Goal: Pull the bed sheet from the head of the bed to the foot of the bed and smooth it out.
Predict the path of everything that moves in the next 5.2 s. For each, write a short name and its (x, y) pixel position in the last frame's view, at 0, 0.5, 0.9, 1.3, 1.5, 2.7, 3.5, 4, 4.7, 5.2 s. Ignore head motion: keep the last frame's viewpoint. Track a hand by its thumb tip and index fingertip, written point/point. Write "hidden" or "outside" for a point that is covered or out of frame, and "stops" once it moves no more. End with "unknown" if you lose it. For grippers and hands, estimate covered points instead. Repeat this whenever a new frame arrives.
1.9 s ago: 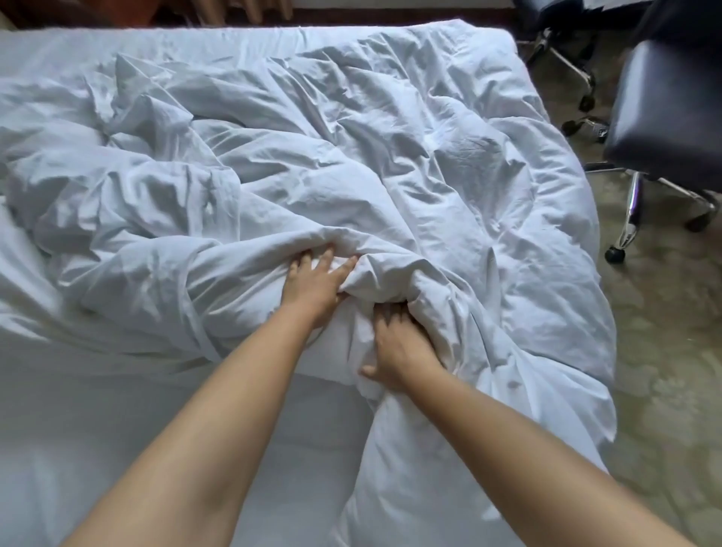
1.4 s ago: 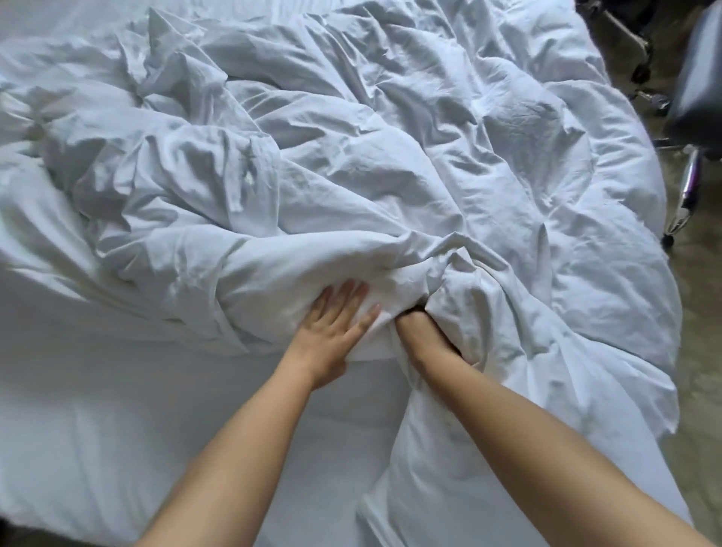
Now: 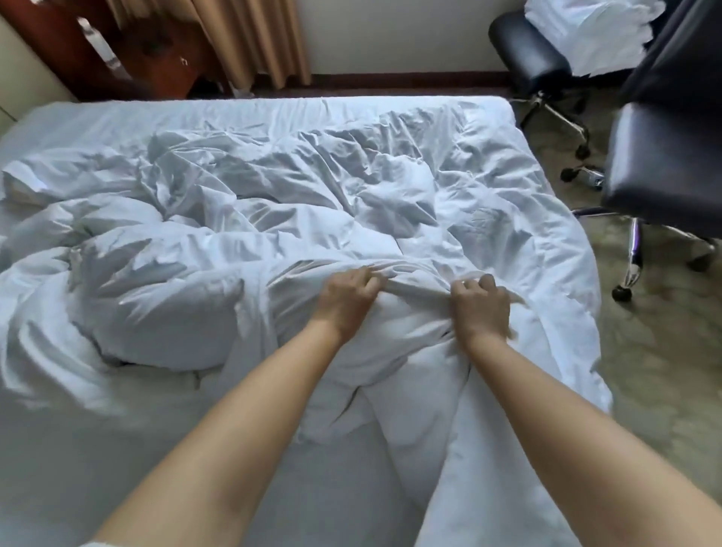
white duvet with cover sheet: (350, 259) (366, 263) (373, 274) (366, 305) (370, 320) (365, 393) outside outside (222, 509) outside
left hand: (365, 301)/(369, 301) (383, 321)/(378, 288) (371, 343)/(379, 306) (361, 422)/(381, 373) (366, 457)/(391, 411) (363, 456)/(393, 447) unknown
right hand: (472, 319)/(461, 315) (420, 322)/(420, 308) (417, 397)/(415, 342) (526, 491)/(517, 468) (525, 476)/(518, 460) outside outside outside outside outside

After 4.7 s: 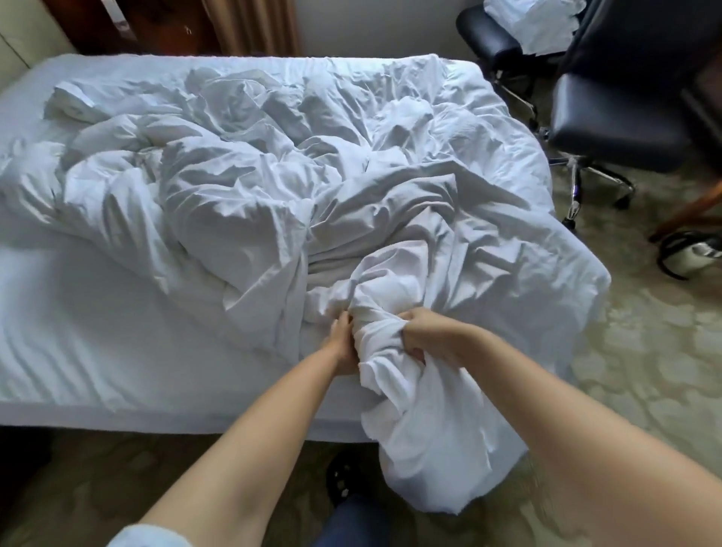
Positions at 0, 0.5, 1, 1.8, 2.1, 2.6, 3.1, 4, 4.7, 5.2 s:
white duvet with cover sheet: (344, 203) (404, 289) (400, 295) (379, 293) (334, 291) (267, 269) (301, 272) (248, 252) (232, 232) (181, 218)
left hand: (372, 339)/(357, 338) (407, 381)/(417, 394) (368, 382)/(357, 354) (370, 430)/(373, 403) (305, 402)/(298, 392) (274, 400)/(279, 391) (295, 362)/(306, 354) (203, 339)/(213, 337) (179, 274)/(192, 260) (144, 248)/(139, 211)
right hand: (410, 345)/(389, 350) (540, 467)/(537, 467) (558, 502)/(500, 482) (379, 480)/(395, 396) (361, 408)/(356, 390) (328, 392)/(326, 358) (366, 435)/(353, 422) (246, 352)/(256, 322) (307, 315)/(334, 273) (164, 233)/(174, 211)

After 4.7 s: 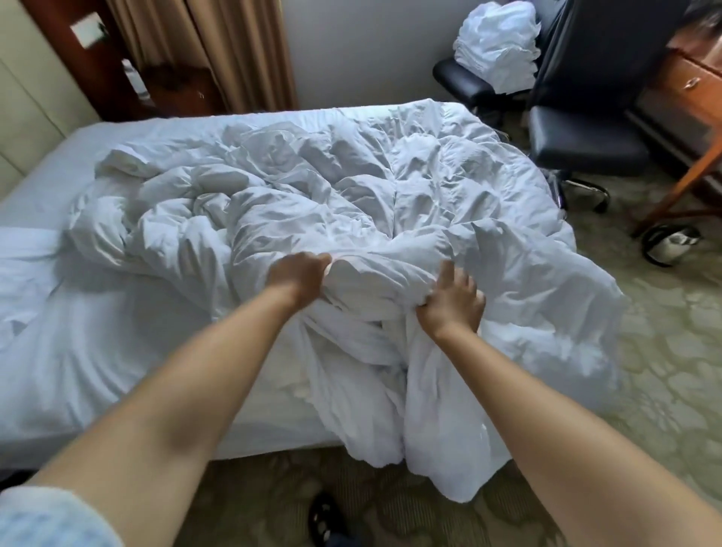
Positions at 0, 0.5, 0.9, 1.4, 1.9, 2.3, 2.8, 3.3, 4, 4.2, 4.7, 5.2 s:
white duvet with cover sheet: (361, 237) (333, 226) (342, 229) (360, 201) (370, 209) (375, 206) (327, 223) (255, 238) (176, 221) (181, 209) (141, 203) outside
left hand: (321, 274)/(325, 264) (298, 254)/(287, 227) (322, 320)/(309, 307) (229, 163)/(231, 164) (316, 259)/(287, 237) (238, 257)/(241, 240) (150, 194)/(114, 176) (133, 300)/(139, 288) (39, 219)/(22, 196) (75, 288)/(84, 260) (12, 247)/(24, 241) outside
right hand: (427, 294)/(442, 261) (331, 236)/(332, 220) (353, 238)/(349, 215) (299, 209)/(292, 183) (301, 184)/(302, 173) (317, 198)/(288, 149) (208, 178)/(215, 172) (159, 216)/(168, 187) (75, 202)/(79, 200) (95, 199)/(99, 191) (31, 234)/(35, 177) outside

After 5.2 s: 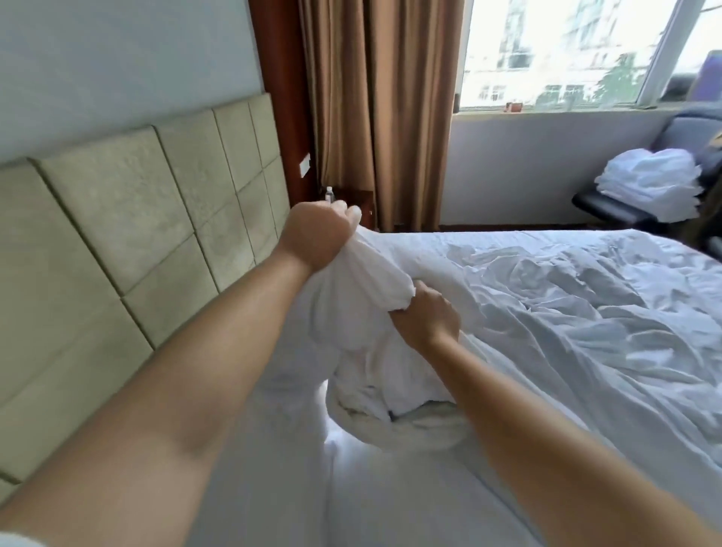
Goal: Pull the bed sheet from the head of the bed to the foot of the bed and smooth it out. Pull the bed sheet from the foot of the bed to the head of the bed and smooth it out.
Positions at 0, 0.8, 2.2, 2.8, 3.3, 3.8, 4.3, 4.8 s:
white duvet with cover sheet: (530, 350) (491, 396) (389, 347) (258, 347) (277, 392) (311, 382) (523, 373) (523, 373)
left hand: (312, 240)/(326, 240) (290, 429)/(292, 421) (262, 380)/(260, 377) (25, 434)/(6, 432) (92, 525)/(72, 500) (98, 495)/(73, 486) (213, 424)/(219, 397) (534, 503)/(529, 465)
right hand: (398, 298)/(406, 289) (319, 482)/(349, 449) (300, 394)/(304, 349) (80, 383)/(73, 373) (146, 504)/(120, 469) (161, 452)/(137, 425) (274, 417)/(265, 380) (630, 519)/(606, 459)

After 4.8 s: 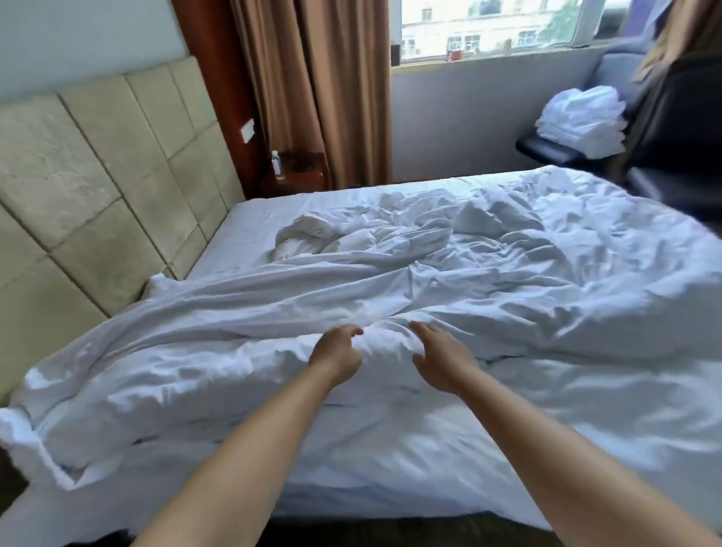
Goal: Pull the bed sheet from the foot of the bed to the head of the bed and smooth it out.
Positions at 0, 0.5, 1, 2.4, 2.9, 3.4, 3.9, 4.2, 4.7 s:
white duvet with cover sheet: (440, 305) (440, 305) (440, 305) (440, 305) (440, 305) (440, 305) (440, 305) (569, 186) (572, 182)
left hand: (351, 350)/(359, 331) (615, 393)/(617, 373) outside outside (694, 171)/(678, 170) (614, 162)/(599, 164) (578, 173)/(563, 179) (576, 178)/(560, 186) (590, 170)/(568, 186)
right hand: (414, 350)/(409, 317) (691, 422)/(672, 381) outside outside (704, 156)/(682, 154) (619, 149)/(602, 151) (569, 165)/(554, 169) (563, 176)/(544, 180) (564, 170)/(560, 177)

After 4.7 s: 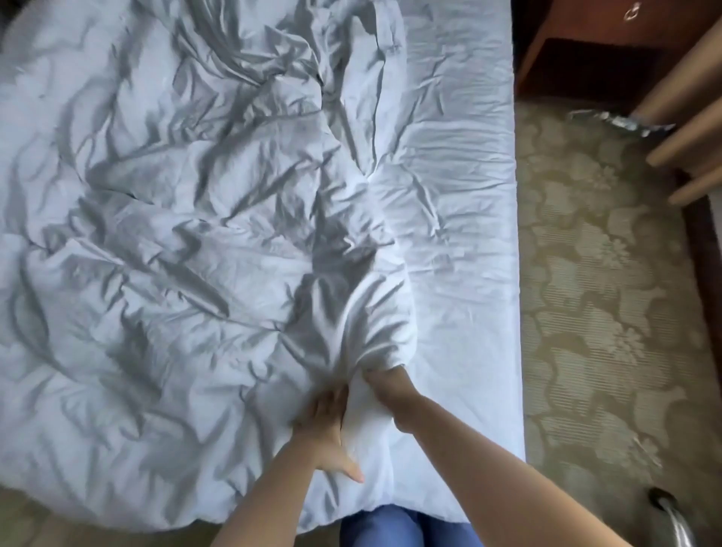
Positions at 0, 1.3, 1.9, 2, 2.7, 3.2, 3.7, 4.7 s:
white duvet with cover sheet: (203, 248) (361, 273) outside outside (201, 211) (201, 211) (201, 211) (253, 186)
left hand: (360, 478)/(340, 385) (467, 537)/(441, 508) outside outside (576, 238)/(539, 210) (516, 83)/(488, 71) (428, 64)/(405, 60) (494, 40)/(448, 46)
right hand: (357, 367)/(363, 372) (500, 415)/(513, 419) outside outside (588, 168)/(550, 149) (520, 40)/(490, 33) (445, 28)/(414, 31) outside/(455, 15)

